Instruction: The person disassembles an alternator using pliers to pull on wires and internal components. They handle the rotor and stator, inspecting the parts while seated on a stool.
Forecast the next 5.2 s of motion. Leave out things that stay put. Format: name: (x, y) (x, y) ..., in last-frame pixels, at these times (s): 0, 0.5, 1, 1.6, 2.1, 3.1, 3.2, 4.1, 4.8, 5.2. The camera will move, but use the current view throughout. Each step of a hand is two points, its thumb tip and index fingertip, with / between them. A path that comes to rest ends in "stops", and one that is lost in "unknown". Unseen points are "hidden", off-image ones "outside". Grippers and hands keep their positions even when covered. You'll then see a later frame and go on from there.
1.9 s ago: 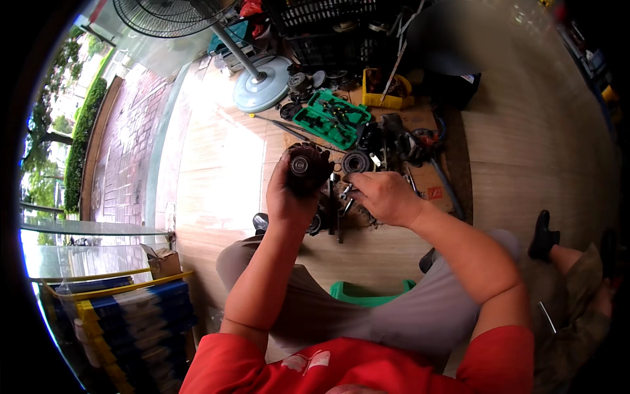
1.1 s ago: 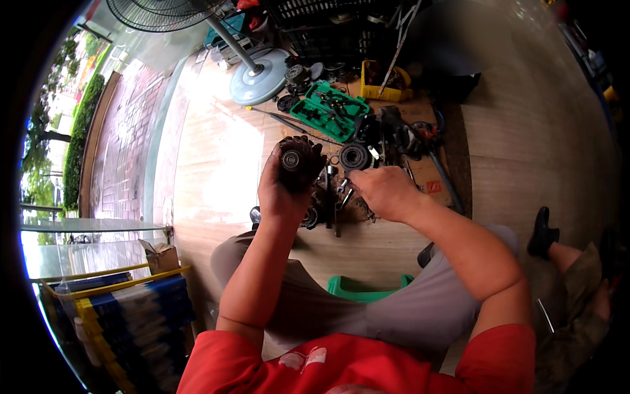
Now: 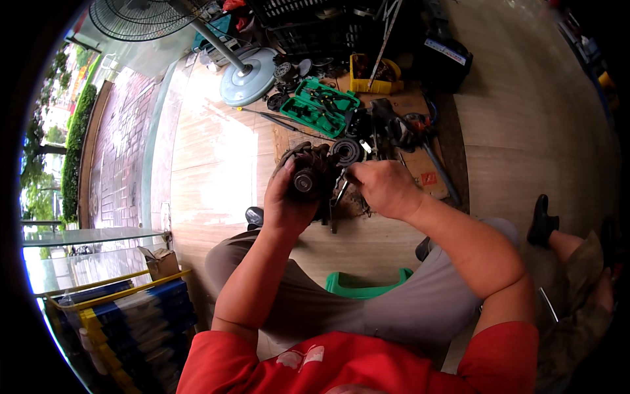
dark alternator rotor with bearing: (309, 177) (314, 184) (325, 190) (284, 167) (279, 164) (278, 165) (277, 166) (241, 164) (224, 168) (208, 170)
left hand: (284, 164)/(302, 156) (294, 171)/(312, 162) (314, 174)/(323, 163) (260, 154)/(277, 146) (253, 153)/(271, 141) (253, 152)/(272, 141) (252, 154)/(272, 143) (218, 156)/(236, 142) (201, 161)/(218, 145) (186, 165)/(201, 149)
right hand: (355, 180)/(357, 178) (357, 178)/(357, 172) (370, 160)/(359, 150) (374, 170)/(360, 164) (353, 199)/(356, 187) (345, 196)/(348, 194) (345, 200)/(348, 199) (366, 200)/(361, 200) (391, 211)/(387, 211) (425, 167)/(422, 165)

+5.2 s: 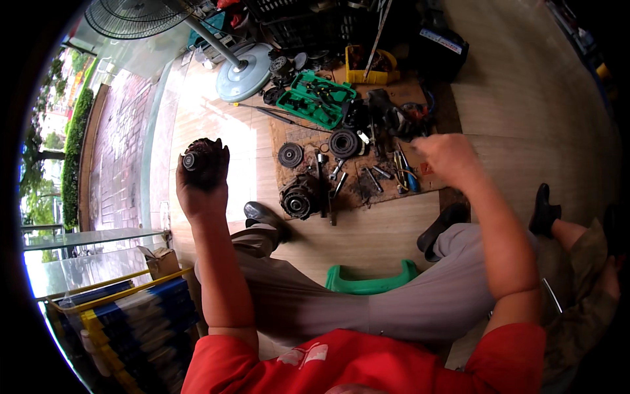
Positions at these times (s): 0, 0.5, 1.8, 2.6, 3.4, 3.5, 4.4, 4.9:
dark alternator rotor with bearing: (203, 163) (216, 165) (287, 157) (295, 166) (309, 186) (305, 183) (301, 172) (274, 162)
left hand: (181, 159)/(196, 142) (192, 161)/(207, 143) (256, 148)/(278, 134) (270, 153)/(290, 140) (295, 168)/(307, 159) (289, 165)/(301, 158) (283, 154)/(293, 151) (249, 151)/(266, 142)
right hand: (424, 153)/(421, 151) (454, 141)/(453, 130) (329, 176)/(326, 173) (350, 149)/(356, 147) (344, 179)/(339, 167) (344, 183)/(338, 170) (333, 213)/(336, 196) (344, 187)/(343, 185)

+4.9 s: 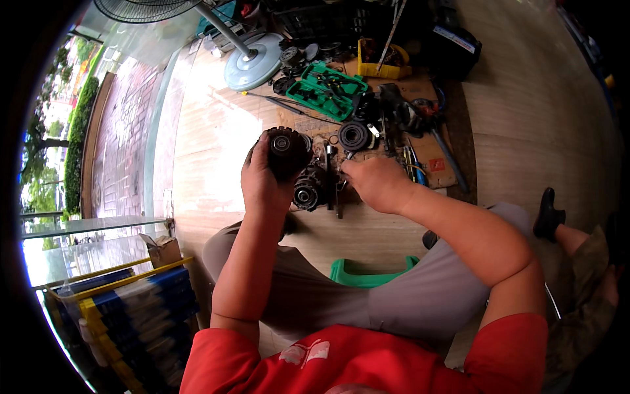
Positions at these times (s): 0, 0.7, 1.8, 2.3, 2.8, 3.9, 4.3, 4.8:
dark alternator rotor with bearing: (285, 151) (240, 140) (214, 145) (308, 154) (308, 154) (330, 176) (330, 181) (300, 156)
left hand: (260, 138)/(278, 130) (213, 134)/(232, 119) (191, 140)/(209, 120) (278, 142)/(299, 128) (278, 143)/(301, 127) (312, 156)/(330, 151) (318, 159)/(333, 150) (282, 140)/(297, 135)
right hand: (356, 179)/(355, 177) (365, 178)/(365, 179) (478, 122)/(476, 110) (348, 187)/(346, 154) (343, 167)/(339, 161) (367, 166)/(363, 152) (367, 172)/(371, 163) (359, 198)/(366, 192)

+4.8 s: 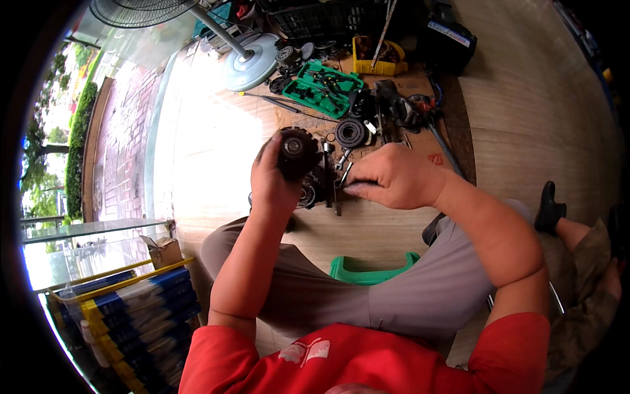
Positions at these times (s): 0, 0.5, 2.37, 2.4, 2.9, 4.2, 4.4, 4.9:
dark alternator rotor with bearing: (294, 152) (249, 133) (230, 139) (228, 138) (234, 139) (299, 157) (294, 156) (294, 160)
left hand: (276, 137)/(291, 132) (218, 126)/(240, 108) (203, 134)/(223, 113) (202, 134)/(222, 114) (205, 134)/(229, 114) (268, 140)/(294, 129) (264, 140)/(289, 128) (267, 142)/(289, 134)
right hand: (352, 192)/(360, 185) (351, 150)/(357, 149) (383, 159)/(384, 160) (387, 158)/(387, 159) (420, 146)/(420, 146) (344, 160)/(343, 155) (347, 153)/(349, 150) (360, 138)/(366, 132)

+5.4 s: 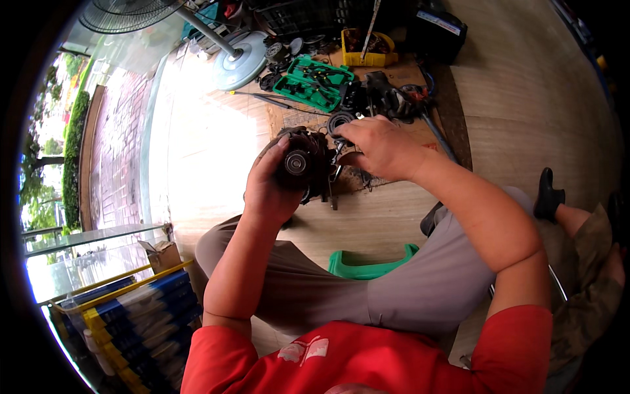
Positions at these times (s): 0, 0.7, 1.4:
dark alternator rotor with bearing: (300, 161) (299, 161) (278, 151)
left hand: (277, 142)/(297, 135) (278, 142)/(299, 135) (243, 137)/(273, 120)
right hand: (343, 158)/(338, 135) (341, 158)/(332, 153) (360, 129)/(356, 124)

